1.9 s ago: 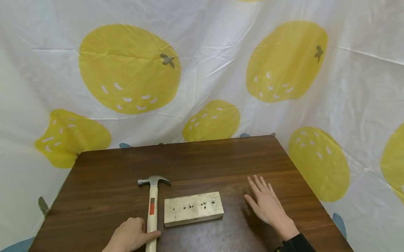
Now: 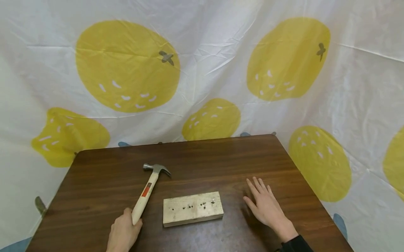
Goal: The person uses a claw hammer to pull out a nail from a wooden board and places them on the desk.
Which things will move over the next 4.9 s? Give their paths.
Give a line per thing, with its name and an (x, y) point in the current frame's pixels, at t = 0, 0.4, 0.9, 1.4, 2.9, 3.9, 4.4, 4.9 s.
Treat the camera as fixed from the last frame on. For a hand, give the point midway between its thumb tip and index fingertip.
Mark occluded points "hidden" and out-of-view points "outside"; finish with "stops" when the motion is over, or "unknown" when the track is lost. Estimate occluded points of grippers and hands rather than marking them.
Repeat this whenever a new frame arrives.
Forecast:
claw hammer with wooden handle: (145, 193) (147, 192) (162, 195) (178, 201) (193, 213) (192, 213) stops
left hand: (139, 209) (139, 209) (147, 211) (158, 215) (171, 220) (176, 219) (171, 208) (146, 188)

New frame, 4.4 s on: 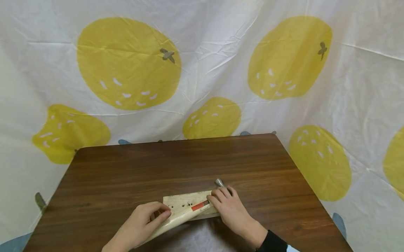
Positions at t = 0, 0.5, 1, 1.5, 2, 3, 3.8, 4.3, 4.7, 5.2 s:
claw hammer with wooden handle: (191, 211) (190, 210) (191, 203) (204, 190) (209, 184) (196, 189) (183, 193) (168, 184) (170, 180) (175, 178)
left hand: (170, 206) (146, 186) (151, 189) (162, 194) (184, 199) (198, 208) (190, 211) (173, 204) (168, 203) (166, 200)
right hand: (209, 195) (209, 194) (209, 191) (208, 189) (203, 195) (190, 208) (197, 199) (212, 198) (212, 204) (211, 205)

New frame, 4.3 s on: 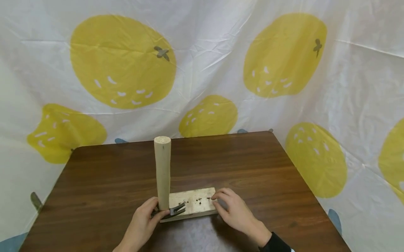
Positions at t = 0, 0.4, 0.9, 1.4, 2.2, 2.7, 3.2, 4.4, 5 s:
claw hammer with wooden handle: (163, 183) (166, 179) (171, 177) (180, 179) (194, 180) (196, 178) (194, 178) (192, 177) (183, 176)
left hand: (169, 203) (164, 201) (162, 198) (166, 195) (177, 194) (180, 193) (182, 193) (180, 193) (177, 194)

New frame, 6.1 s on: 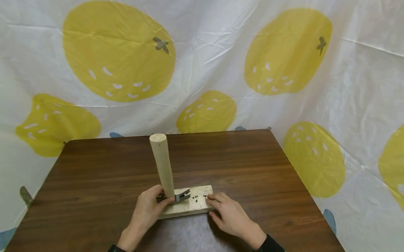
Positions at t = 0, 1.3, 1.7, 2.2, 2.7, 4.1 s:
claw hammer with wooden handle: (165, 174) (155, 176) (155, 179) (154, 179) (153, 178) (154, 175)
small metal nail: (186, 196) (188, 194) (190, 195) (192, 196) (194, 197) (200, 189)
right hand: (203, 200) (204, 199) (204, 192) (199, 188) (190, 191) (197, 185)

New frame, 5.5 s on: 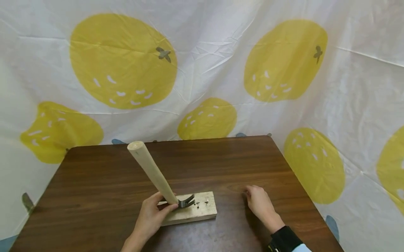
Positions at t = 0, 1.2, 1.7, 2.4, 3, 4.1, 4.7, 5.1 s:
claw hammer with wooden handle: (158, 179) (165, 182) (164, 179) (174, 178) (184, 178) (192, 177) (201, 180) (202, 180)
left hand: (177, 195) (175, 198) (174, 198) (176, 198) (178, 198) (181, 197) (184, 196) (185, 196)
right hand: (239, 188) (250, 185) (250, 185) (226, 193) (208, 198) (202, 204) stops

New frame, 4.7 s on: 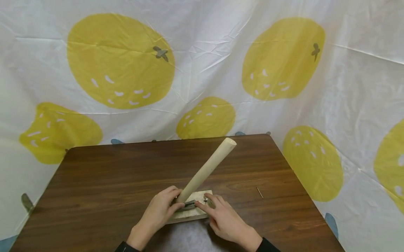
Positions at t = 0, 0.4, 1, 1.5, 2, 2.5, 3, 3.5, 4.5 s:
claw hammer with wooden handle: (199, 178) (201, 179) (204, 180) (203, 179) (197, 179) (192, 180) (185, 180) (180, 181) (178, 181)

